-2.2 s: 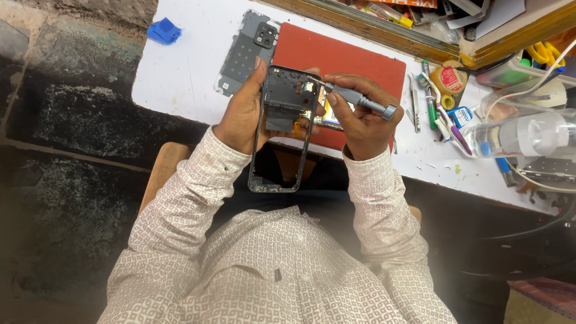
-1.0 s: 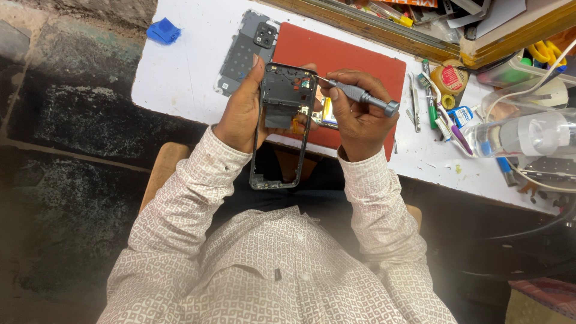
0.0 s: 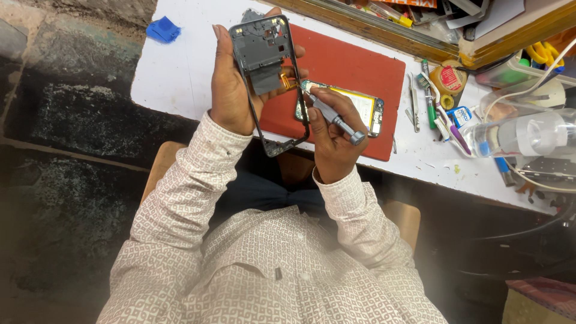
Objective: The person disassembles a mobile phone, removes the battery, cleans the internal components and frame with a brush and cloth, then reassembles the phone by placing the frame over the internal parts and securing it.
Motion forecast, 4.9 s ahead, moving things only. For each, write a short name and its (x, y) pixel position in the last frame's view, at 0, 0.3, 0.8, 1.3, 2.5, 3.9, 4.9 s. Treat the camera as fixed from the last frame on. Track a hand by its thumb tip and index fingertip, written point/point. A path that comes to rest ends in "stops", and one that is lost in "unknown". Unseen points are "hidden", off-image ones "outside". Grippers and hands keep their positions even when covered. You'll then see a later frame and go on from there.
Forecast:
black phone mid-frame: (271, 86) (258, 72) (258, 49) (263, 43) (266, 42) (271, 41) (239, 31)
grey precision screwdriver: (331, 115) (332, 124) (336, 119) (340, 127) (334, 130) (320, 137) (410, 122)
left hand: (212, 35)/(278, 18) (191, 29)/(264, 14) (246, 61)/(287, 41) (246, 60)/(291, 32) (241, 60)/(296, 34) (233, 64)/(305, 37) (200, 58)/(264, 19)
right hand: (310, 110)/(319, 94) (311, 117)/(318, 101) (318, 108)/(326, 96) (317, 119)/(321, 107) (307, 125)/(311, 113) (303, 137)/(302, 126) (443, 131)/(453, 122)

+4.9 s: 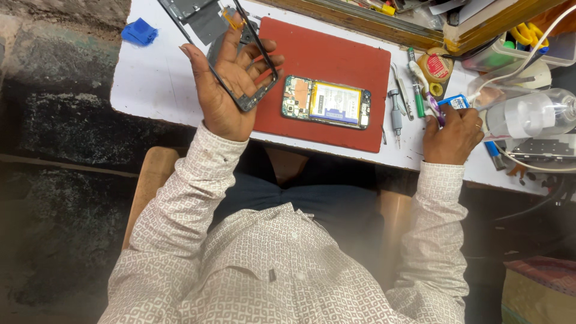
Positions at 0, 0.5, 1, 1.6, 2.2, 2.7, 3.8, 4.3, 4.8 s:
black phone mid-frame: (219, 31) (205, 25) (209, 26) (222, 31) (197, 25) (187, 27) (219, 25) (230, 30) (226, 31)
purple and white toothbrush: (430, 99) (437, 97) (434, 97) (316, 104) (484, 144) outside (572, 173) (335, 162) (285, 139)
left hand: (180, 61)/(244, 18) (177, 61)/(236, 13) (179, 64)/(237, 14) (177, 59)/(244, 13) (156, 65)/(226, 12) (153, 73)/(220, 24) (184, 57)/(257, 17) (193, 59)/(264, 18) (195, 68)/(259, 23)
right hand: (431, 122)/(440, 112) (430, 118)/(438, 112) (440, 106)/(450, 106) (322, 139)/(309, 111) (486, 148)/(489, 133) outside outside (331, 179)/(328, 159) (306, 146)/(298, 127)

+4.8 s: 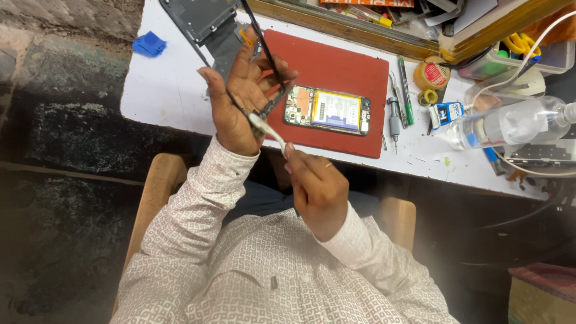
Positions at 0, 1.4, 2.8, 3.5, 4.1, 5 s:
black phone mid-frame: (229, 45) (217, 59) (244, 39) (266, 79) (262, 90) (263, 83)
purple and white toothbrush: (284, 147) (308, 110) (335, 102) (337, 101) (318, 93) (259, 111)
left hand: (199, 80)/(260, 37) (179, 56)/(246, 40) (210, 66)/(263, 23) (256, 106)/(288, 67) (186, 63)/(248, 17) (194, 67)/(249, 11)
right hand: (305, 153)/(297, 135) (306, 140)/(309, 116) (334, 129)/(339, 105) (313, 114)/(318, 96) (315, 111)/(321, 86) (273, 117)/(267, 81)

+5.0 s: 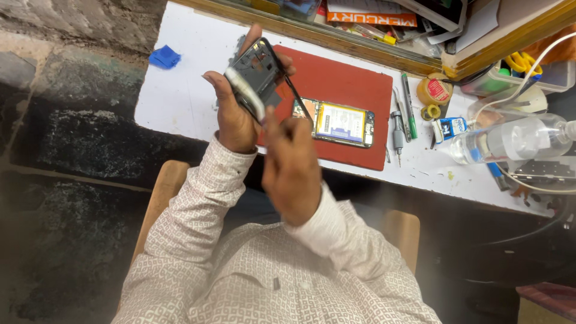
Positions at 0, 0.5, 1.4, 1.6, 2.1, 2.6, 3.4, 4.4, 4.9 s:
black phone mid-frame: (270, 95) (269, 95) (193, 94) (200, 91) (272, 73) (329, 82) (412, 101) (341, 120) (341, 112)
purple and white toothbrush: (265, 121) (259, 122) (440, 135) (435, 148) (449, 139) (429, 131) (429, 145) stops
left hand: (206, 79)/(259, 28) (204, 83)/(258, 36) (112, 95)/(135, 53) (119, 95)/(140, 52) (207, 62)/(226, 35) (270, 58)/(291, 45) (318, 128)/(325, 61) (296, 121)/(291, 79) (312, 101)/(310, 86)
right hand: (278, 127)/(275, 93) (285, 133)/(278, 93) (443, 144)/(446, 133) (427, 157)/(433, 146) (448, 150)/(451, 141) (439, 138)/(430, 122) (477, 173)/(398, 136) (379, 163)/(382, 106) (361, 156)/(385, 122)

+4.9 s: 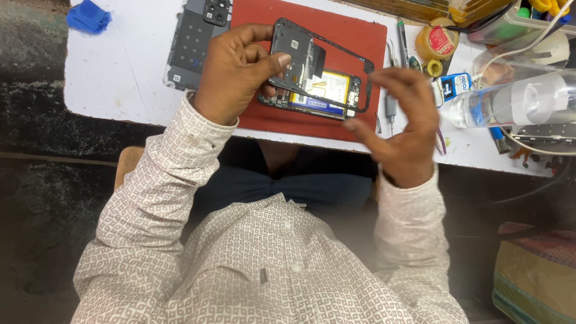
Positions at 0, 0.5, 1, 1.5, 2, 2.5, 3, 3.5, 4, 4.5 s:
left hand: (285, 57)/(282, 37) (299, 60)/(294, 34) (293, 60)/(288, 34) (302, 63)/(301, 35) (299, 60)/(295, 36) (297, 55)/(292, 33) (260, 54)/(253, 43) (277, 121)/(275, 107) (280, 119)/(279, 105) (283, 118)/(282, 101)
right hand: (346, 122)/(373, 79) (326, 93)/(331, 76) (320, 85)/(320, 80) (321, 89)/(322, 82) (321, 92)/(316, 87) (312, 101)/(311, 90) (308, 99)/(311, 92) (303, 101)/(308, 93) stops

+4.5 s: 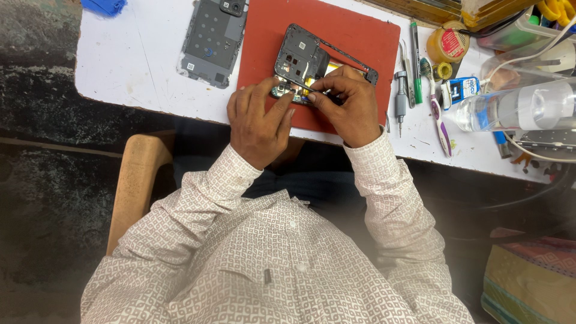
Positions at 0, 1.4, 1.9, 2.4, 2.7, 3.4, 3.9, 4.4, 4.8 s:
left hand: (290, 111)/(290, 93) (290, 111)/(299, 94) (288, 115)/(297, 93) (292, 114)/(296, 89) (293, 120)/(293, 92) (289, 117)/(288, 99) (274, 89)/(272, 75) (274, 92)/(272, 86) (272, 99)/(272, 91)

